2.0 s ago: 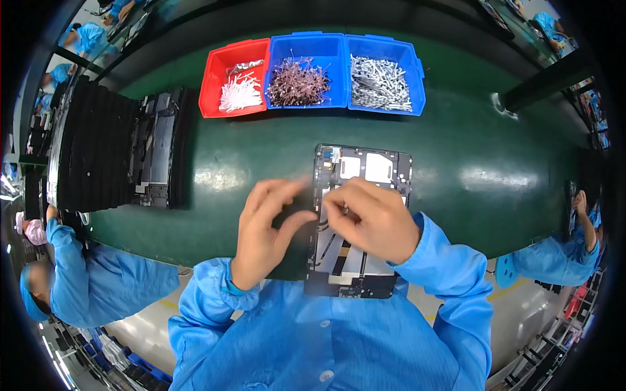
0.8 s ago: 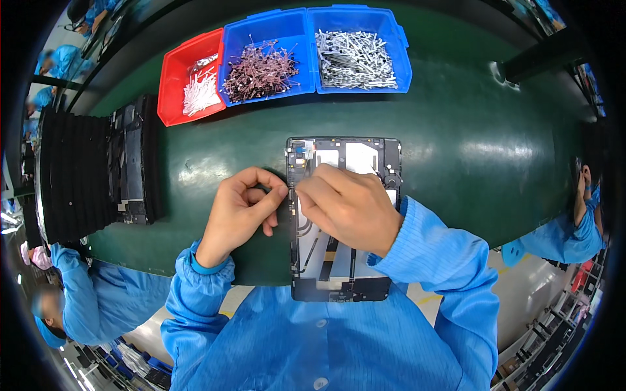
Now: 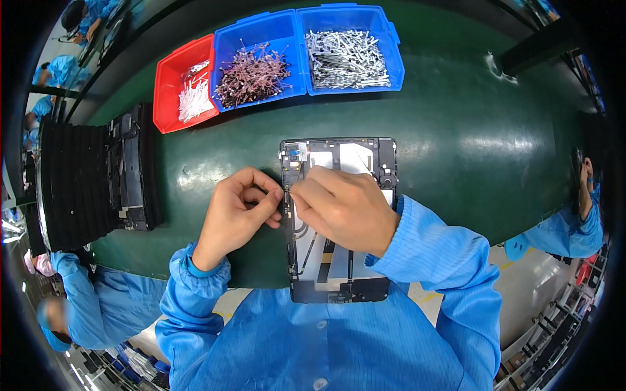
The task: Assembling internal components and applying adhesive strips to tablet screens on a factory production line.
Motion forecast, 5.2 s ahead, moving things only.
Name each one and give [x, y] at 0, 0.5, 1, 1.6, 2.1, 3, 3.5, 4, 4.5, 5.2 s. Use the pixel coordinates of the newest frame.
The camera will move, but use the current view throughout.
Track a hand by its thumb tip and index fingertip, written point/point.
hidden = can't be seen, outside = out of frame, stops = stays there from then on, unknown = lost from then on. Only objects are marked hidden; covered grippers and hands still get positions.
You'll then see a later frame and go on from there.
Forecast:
small white-and-silver adhesive strip: hidden hidden hidden hidden hidden [374, 66] [373, 67] [353, 76] [287, 160] [276, 173]
left hand: [278, 194]/[274, 192] [280, 192]/[276, 191] [280, 193]/[276, 192] [283, 193]/[276, 191] [293, 191]/[282, 185] [285, 171]/[278, 172] [290, 172]/[281, 172] [289, 175]/[284, 171] [289, 178]/[290, 180] [257, 161]/[266, 166]
right hand: [304, 200]/[306, 196] [310, 198]/[308, 194] [312, 194]/[310, 192] [316, 196]/[321, 193] [350, 65]/[349, 60] [375, 68]/[376, 68] [373, 67]/[372, 66] [354, 80]/[351, 78] [294, 169]/[294, 162] [288, 185]/[284, 180]

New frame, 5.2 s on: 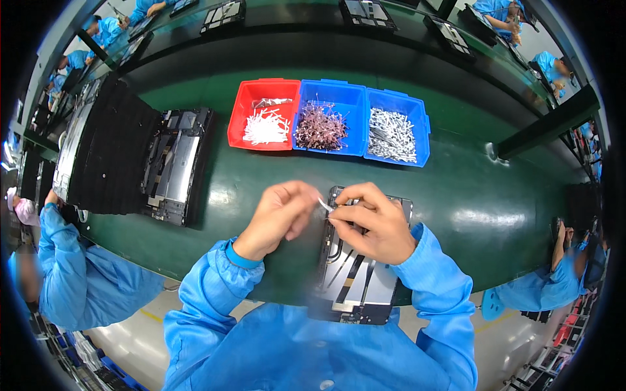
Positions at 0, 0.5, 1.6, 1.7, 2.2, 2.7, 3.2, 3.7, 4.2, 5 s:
tablet screen assembly on black foam pad: [361, 256] [361, 256] [306, 210] [307, 214] [314, 217] [313, 215] [314, 215] [318, 218] [321, 217] [323, 216]
small white-and-silver adhesive strip: [328, 207] [383, 202] [367, 294] [352, 298] [351, 284] [350, 286] [354, 286] [354, 288] [356, 291] [363, 287]
left hand: [313, 195]/[317, 201] [283, 202]/[278, 179] [314, 247]/[317, 237] [316, 250]/[317, 238] [314, 244]/[308, 214] [313, 245]/[303, 213] [315, 248]/[306, 214] [317, 247]/[311, 217] [316, 246]/[312, 219] [317, 249]/[314, 235]
right hand: [337, 218]/[337, 214] [387, 203]/[387, 205] [377, 294]/[377, 289] [361, 298]/[363, 296] [358, 283]/[363, 280] [358, 286]/[362, 285] [360, 287]/[366, 284] [357, 288]/[365, 286] [359, 289]/[370, 291] [367, 272]/[368, 264]

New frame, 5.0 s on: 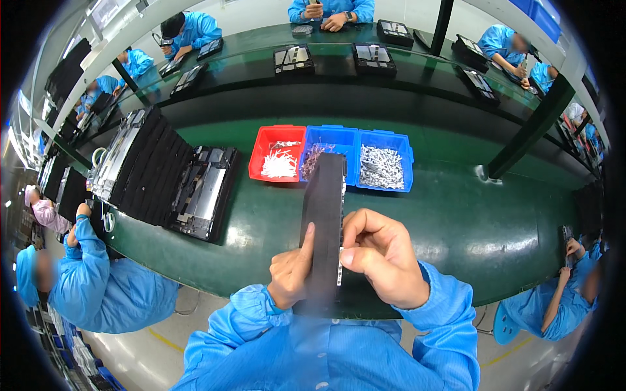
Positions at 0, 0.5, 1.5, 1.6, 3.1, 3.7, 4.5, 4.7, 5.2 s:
tablet screen assembly on black foam pad: [324, 233] [322, 233] [325, 236] [326, 236] [333, 269] [331, 270] [352, 273] [366, 265] [363, 260]
left hand: [318, 261]/[314, 246] [320, 255]/[308, 226] [319, 262]/[316, 232] [320, 263]/[317, 232] [319, 257]/[328, 236] [327, 238]/[343, 226] [327, 250]/[330, 238] [332, 255]/[330, 251] [289, 186]/[292, 211]
right hand: [343, 254]/[343, 248] [341, 289]/[343, 237] [344, 272]/[344, 223] [345, 267]/[343, 223] [374, 284]/[358, 265] [346, 294]/[319, 293] [381, 286]/[378, 274] [401, 268]/[411, 244] [448, 170]/[443, 172]

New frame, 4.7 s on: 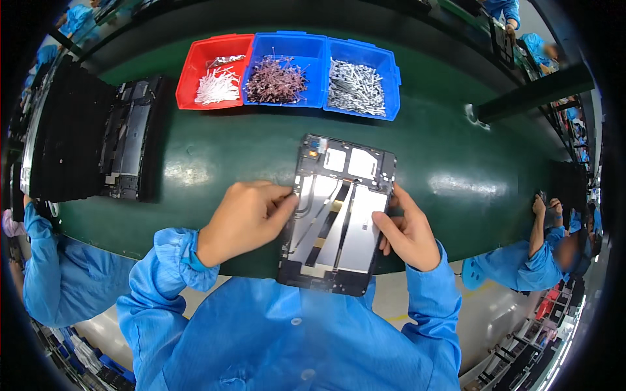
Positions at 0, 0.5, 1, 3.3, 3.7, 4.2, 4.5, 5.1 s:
left hand: [292, 202]/[289, 196] [229, 114]/[235, 147] [227, 116]/[238, 145] [234, 116]/[245, 146] stops
right hand: [381, 216]/[390, 185] [440, 102]/[432, 102] [422, 107]/[412, 112] unknown

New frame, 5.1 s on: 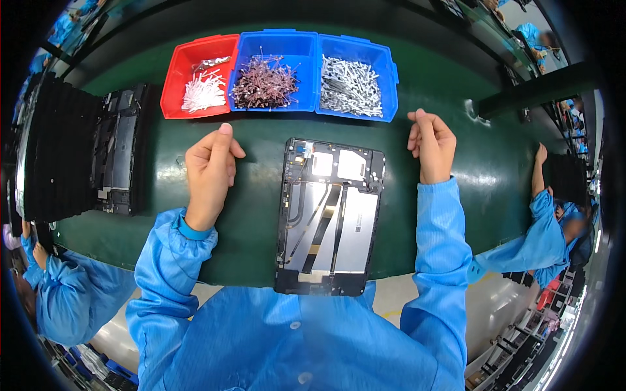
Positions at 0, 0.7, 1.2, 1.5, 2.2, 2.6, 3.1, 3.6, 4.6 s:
tablet screen assembly on black foam pad: [330, 217] [328, 217] [323, 231] [405, 188] [102, 143] [111, 150] stops
left hand: [224, 126]/[238, 155] [282, 214]/[279, 186] [275, 214]/[273, 189] [261, 274]/[287, 225] [83, 211]/[87, 189] [88, 207]/[93, 193] [93, 200]/[112, 218] [159, 227]/[156, 239] [240, 117]/[239, 109]
right hand: [418, 112]/[409, 117] [366, 238]/[378, 216] [359, 250]/[361, 218] [447, 229]/[440, 199] [346, 213]/[342, 206] [351, 205]/[347, 200] [358, 201]/[353, 198] [362, 192]/[358, 187] [397, 122]/[393, 124]

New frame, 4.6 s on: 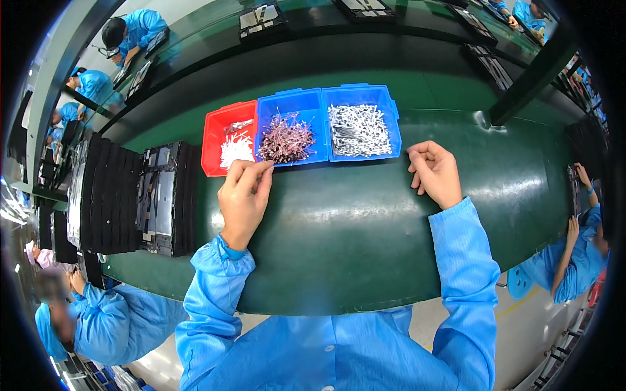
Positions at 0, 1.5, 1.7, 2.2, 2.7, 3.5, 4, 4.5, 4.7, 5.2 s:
small component with thin wire leads: [275, 163] [325, 227] [328, 228] [330, 226] [328, 228] [339, 213] [341, 211] [340, 224] [372, 265] [407, 283]
tablet screen assembly on black foam pad: [489, 68] [489, 68] [489, 68] [489, 68] [489, 68] [489, 68] [422, 59] [429, 153] [428, 192] [448, 237]
left hand: [270, 171]/[268, 164] [319, 231]/[319, 221] [320, 233]/[321, 222] [323, 234]/[327, 219] [321, 231]/[326, 225] [324, 214]/[325, 210] [327, 215]/[326, 210] [328, 226]/[329, 222] [353, 262]/[358, 256] [390, 286]/[392, 281]
right hand: [412, 152]/[410, 155] [332, 229]/[332, 222] [334, 231]/[335, 224] [335, 234]/[337, 227] [332, 232]/[336, 227] [468, 103]/[467, 100] [464, 101]/[462, 94] [465, 235]/[456, 238] [437, 289]/[416, 286] [467, 130]/[466, 120]

